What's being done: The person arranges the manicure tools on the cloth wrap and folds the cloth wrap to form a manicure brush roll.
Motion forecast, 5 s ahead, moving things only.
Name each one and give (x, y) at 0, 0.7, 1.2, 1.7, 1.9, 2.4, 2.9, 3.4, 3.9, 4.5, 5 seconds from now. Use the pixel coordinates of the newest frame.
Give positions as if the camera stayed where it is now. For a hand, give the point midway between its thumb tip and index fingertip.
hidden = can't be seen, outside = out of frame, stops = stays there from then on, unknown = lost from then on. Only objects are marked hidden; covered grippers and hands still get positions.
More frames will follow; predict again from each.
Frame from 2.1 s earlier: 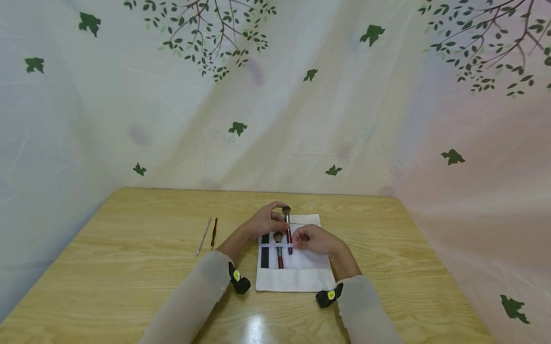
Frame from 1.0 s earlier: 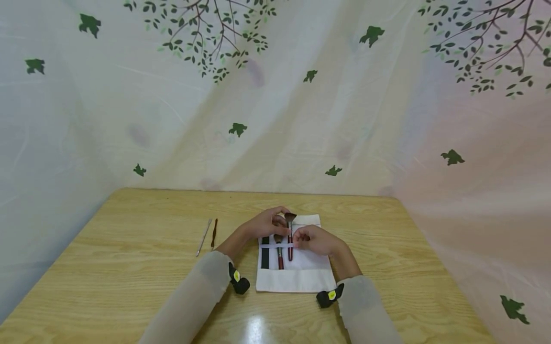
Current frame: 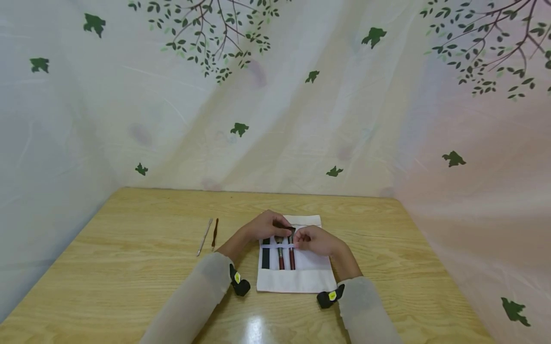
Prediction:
left hand: (292, 231) (293, 234) (293, 233) (293, 234) (292, 234) (293, 234) (292, 234) (293, 234) (293, 230) (264, 212) (233, 213)
right hand: (297, 246) (297, 247) (296, 245) (306, 242) (308, 243) (306, 249) (306, 249) (307, 245) stops

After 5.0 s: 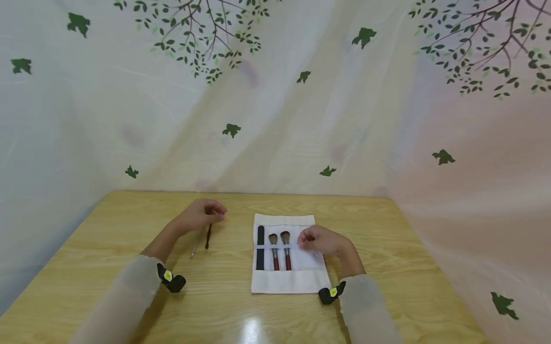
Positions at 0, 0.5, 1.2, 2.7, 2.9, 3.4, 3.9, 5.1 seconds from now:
thin red detail brush: (208, 236) (208, 236) (214, 238) (242, 243) (242, 243) (241, 242) (240, 239) (275, 220)
left hand: (226, 215) (215, 223) (219, 227) (235, 236) (239, 241) (243, 244) (238, 242) (277, 222)

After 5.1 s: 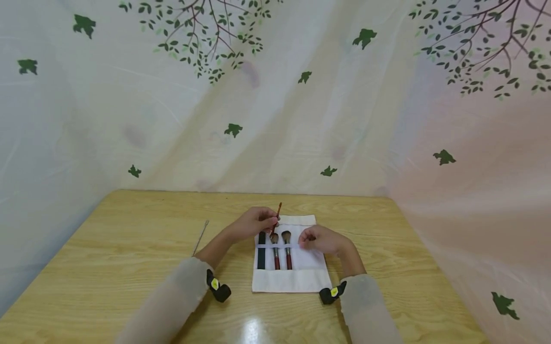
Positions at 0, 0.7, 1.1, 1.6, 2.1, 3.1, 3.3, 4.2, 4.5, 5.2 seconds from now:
thin red detail brush: (276, 219) (290, 219) (292, 219) (295, 226) (296, 234) (301, 255) stops
left hand: (278, 221) (292, 210) (294, 210) (296, 216) (298, 222) (298, 236) stops
right hand: (303, 246) (303, 246) (303, 246) (303, 246) (304, 246) (303, 246) (303, 245) (309, 240) (314, 242) (310, 248)

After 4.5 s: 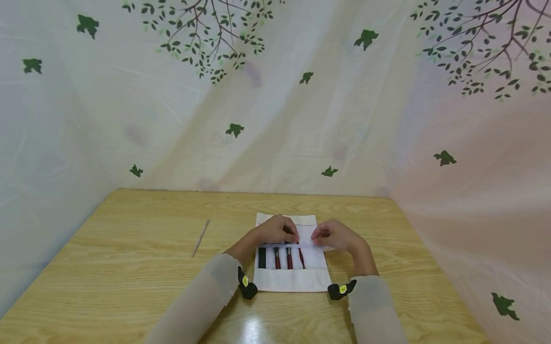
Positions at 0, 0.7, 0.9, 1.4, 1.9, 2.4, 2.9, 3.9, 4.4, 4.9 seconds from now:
left hand: (299, 239) (298, 239) (298, 239) (298, 239) (300, 238) (286, 216) (241, 209) (212, 221) (209, 229) (214, 226)

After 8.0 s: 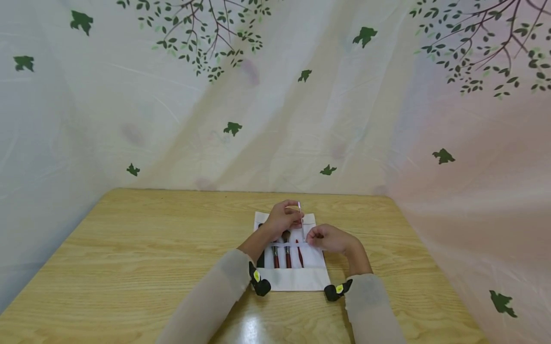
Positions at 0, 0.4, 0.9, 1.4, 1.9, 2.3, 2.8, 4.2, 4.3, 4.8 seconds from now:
silver metal cuticle pusher: (302, 222) (304, 223) (304, 228) (304, 233) (305, 238) (306, 241) (306, 248) stops
left hand: (302, 209) (303, 210) (303, 214) (305, 219) (305, 219) (305, 221) (306, 228) (304, 220) (300, 219) (277, 217)

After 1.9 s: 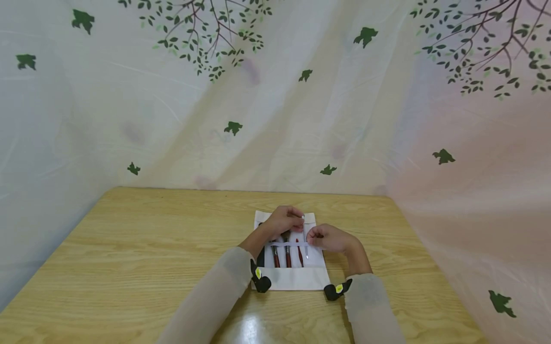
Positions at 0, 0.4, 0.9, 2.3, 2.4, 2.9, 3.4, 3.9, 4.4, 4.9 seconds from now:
silver metal cuticle pusher: (306, 237) (306, 241) (306, 247) stops
white cloth brush wrap: (290, 251) (290, 251) (290, 251) (290, 251) (290, 251) (290, 251) (289, 252) (284, 252) (277, 251) (272, 251)
left hand: (305, 218) (305, 220) (306, 228) (304, 220) (300, 218) (277, 217) (267, 230) (258, 233) (249, 240) (244, 248)
right hand: (310, 243) (310, 243) (310, 243) (310, 243) (309, 243) (310, 243) (309, 242) (307, 235) (299, 228) (288, 243)

